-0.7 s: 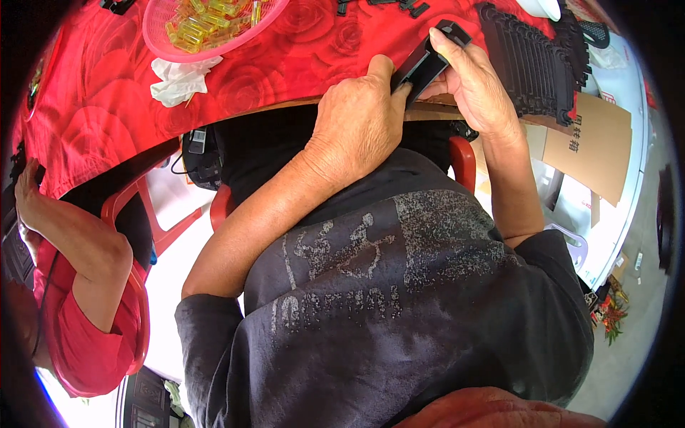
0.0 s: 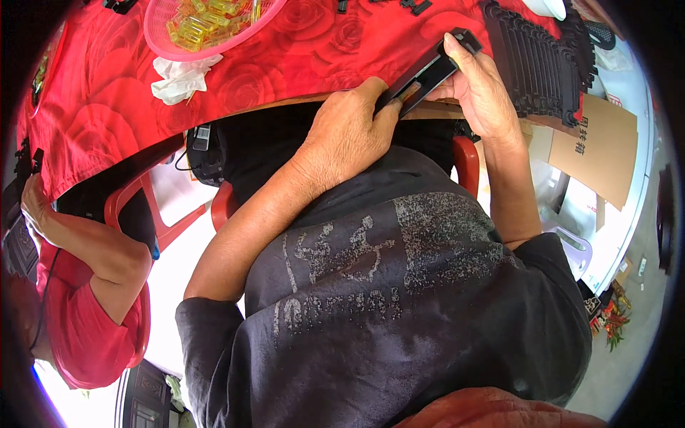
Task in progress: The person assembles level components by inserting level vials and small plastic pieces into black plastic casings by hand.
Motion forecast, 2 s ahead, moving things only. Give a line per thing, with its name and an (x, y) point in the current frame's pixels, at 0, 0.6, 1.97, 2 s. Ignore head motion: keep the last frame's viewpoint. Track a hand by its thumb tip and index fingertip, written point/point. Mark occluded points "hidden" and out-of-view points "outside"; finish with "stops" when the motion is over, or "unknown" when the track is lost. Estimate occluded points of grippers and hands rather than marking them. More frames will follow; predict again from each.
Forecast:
black plastic level casing: (422, 78) (435, 97) (477, 68) (479, 65)
left hand: (392, 104)/(379, 105) (420, 126)/(409, 94) (437, 119)/(470, 85) (440, 116)/(472, 82)
right hand: (450, 40)/(426, 52) (479, 63)/(451, 68) (524, 54)/(479, 41) (523, 52)/(478, 34)

